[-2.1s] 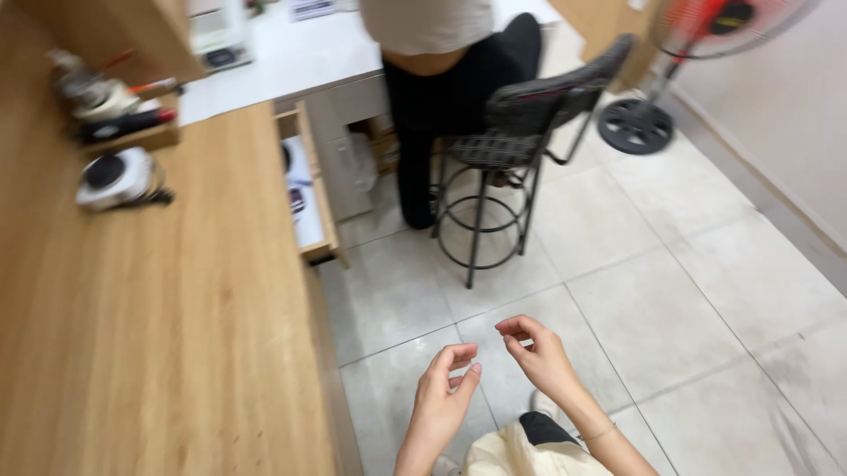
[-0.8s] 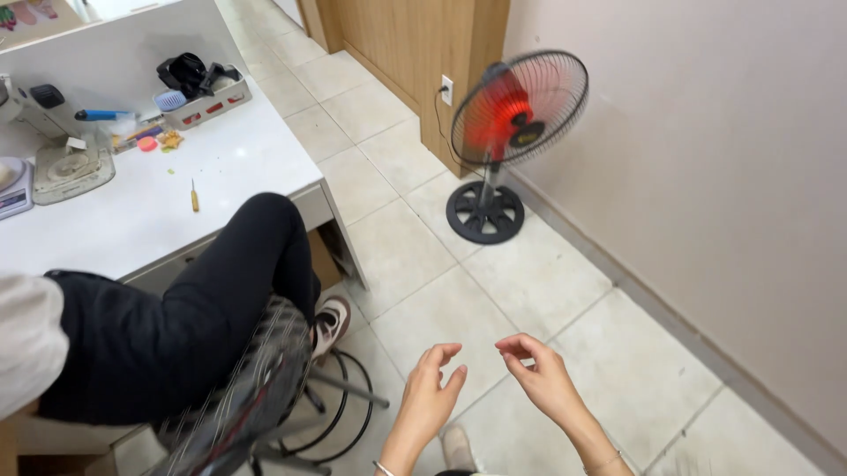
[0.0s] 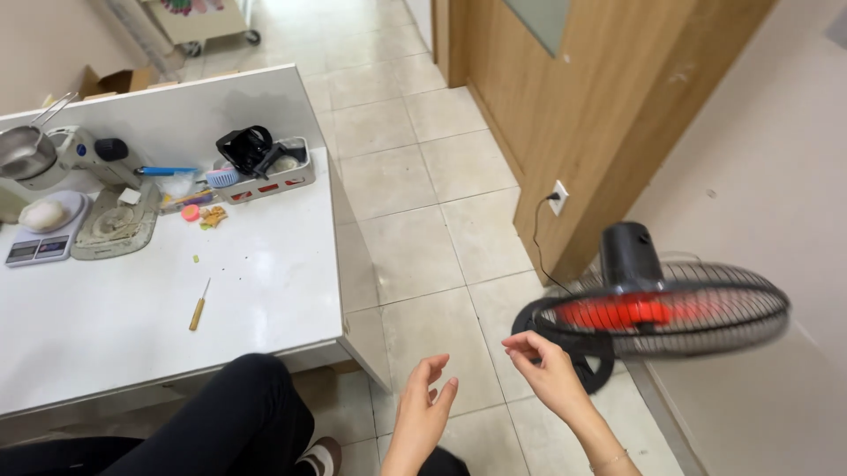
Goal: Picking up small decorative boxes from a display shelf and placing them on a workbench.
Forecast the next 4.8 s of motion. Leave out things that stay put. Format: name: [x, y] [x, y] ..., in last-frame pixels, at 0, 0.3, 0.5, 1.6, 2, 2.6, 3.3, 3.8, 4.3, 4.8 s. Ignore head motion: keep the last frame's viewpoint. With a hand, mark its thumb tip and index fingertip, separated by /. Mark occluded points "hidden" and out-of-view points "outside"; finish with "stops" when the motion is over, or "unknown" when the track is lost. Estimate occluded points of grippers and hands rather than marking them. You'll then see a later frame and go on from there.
left hand: [455, 381]/[446, 361] [424, 257]/[417, 247] [414, 208]/[408, 202] [332, 36]/[331, 37] outside outside outside outside outside outside
right hand: [512, 356]/[507, 347] [467, 251]/[464, 248] [452, 205]/[449, 203] [358, 35]/[356, 37] [347, 1]/[346, 3] outside outside outside outside outside

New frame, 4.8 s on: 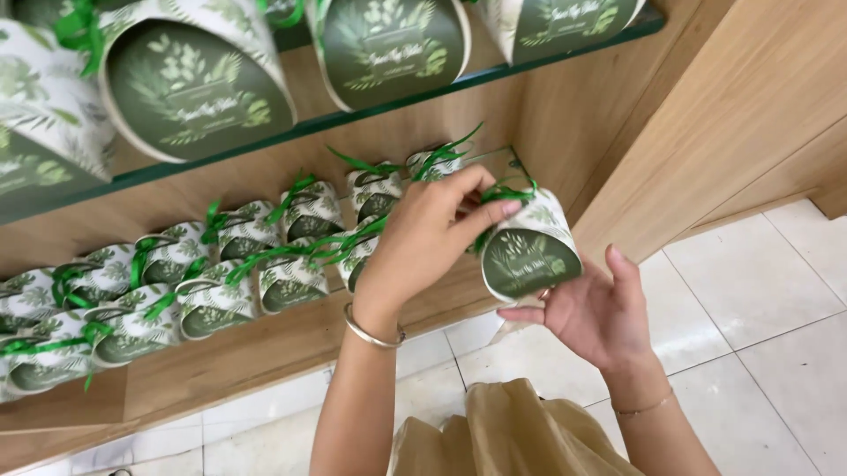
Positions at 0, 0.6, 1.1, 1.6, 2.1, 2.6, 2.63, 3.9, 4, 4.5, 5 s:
small green leaf-print gift box with ribbon: [529, 249] [536, 270] [538, 267] [540, 283] [541, 284] [529, 302] [530, 303] [472, 324] [474, 331] [563, 364] [793, 353]
left hand: [512, 204]/[485, 204] [464, 289]/[443, 253] [576, 336]/[490, 256] [509, 305]/[523, 270] [472, 291]/[496, 251] [494, 317]/[504, 281] [491, 315]/[507, 283] [467, 310]/[497, 339] [471, 309]/[501, 340] [564, 343]/[601, 380] [700, 300]/[767, 329]
right hand: [605, 243]/[541, 223] [554, 256]/[503, 254] [596, 248]/[537, 236] [577, 317]/[613, 243] [534, 321]/[568, 248] [671, 275]/[601, 224] [654, 273]/[593, 220] [506, 288]/[468, 246] [489, 303]/[455, 282] [583, 318]/[573, 316] outside

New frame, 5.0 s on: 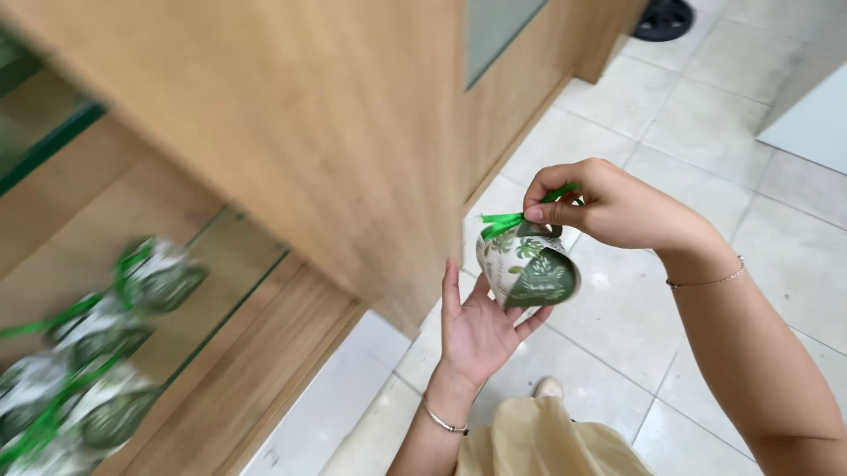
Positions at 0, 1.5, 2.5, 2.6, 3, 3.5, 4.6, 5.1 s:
small green leaf-print gift box with ribbon: [527, 264] outside outside outside outside outside outside outside
left hand: [448, 260]/[512, 249] outside/[826, 9] outside outside outside outside outside outside
right hand: [528, 220]/[529, 224] outside outside outside outside outside outside outside

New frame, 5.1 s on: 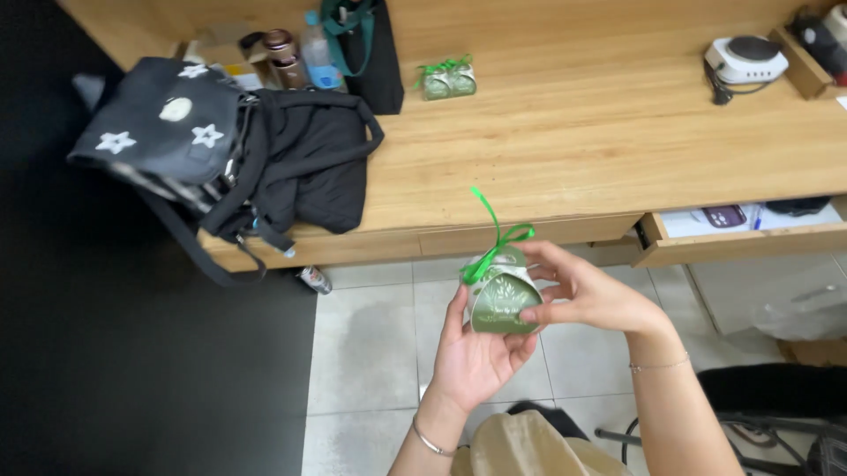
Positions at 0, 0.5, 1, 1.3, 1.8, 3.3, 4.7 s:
small green leaf-print gift box with ribbon: [503, 296] [540, 142] [496, 137] [482, 148] [479, 148] hidden hidden
left hand: [459, 290]/[522, 289] [485, 203]/[512, 202] [484, 208]/[485, 209] [463, 223]/[460, 223] [472, 215]/[466, 215] [222, 461]/outside outside
right hand: [528, 323]/[509, 258] [552, 160]/[552, 124] [498, 146]/[504, 119] [485, 151]/[491, 143] [481, 148]/[488, 146] [221, 401]/[207, 413] outside

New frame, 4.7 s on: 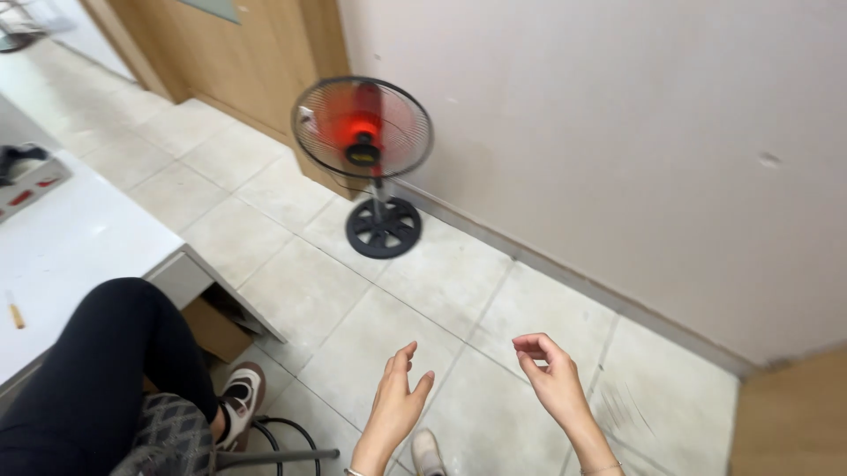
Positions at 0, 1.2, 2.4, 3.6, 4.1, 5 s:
left hand: [431, 371]/[413, 341] [231, 133]/[216, 133] [46, 30]/[35, 32] outside outside outside
right hand: [520, 351]/[515, 344] [251, 116]/[247, 116] [70, 8]/[70, 10] outside outside outside

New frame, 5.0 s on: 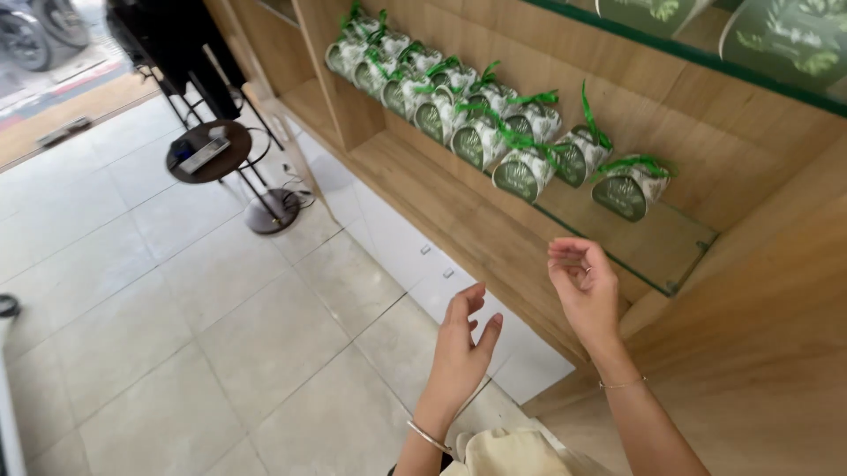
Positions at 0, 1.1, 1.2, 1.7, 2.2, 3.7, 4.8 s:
small green leaf-print gift box with ribbon: [524, 172] [497, 167] [494, 169] [476, 199] [493, 206] [491, 201] [481, 216]
left hand: [500, 321]/[483, 292] [479, 192]/[481, 156] [479, 189]/[478, 156] [455, 178]/[466, 172] [455, 199]/[445, 148] [450, 175]/[485, 176] [453, 180]/[502, 217]
right hand: [551, 266]/[556, 248] [507, 165]/[526, 153] [505, 168]/[524, 156] [512, 205]/[533, 194] [506, 212]/[519, 206] [519, 210]/[532, 197] [505, 207]/[521, 190]

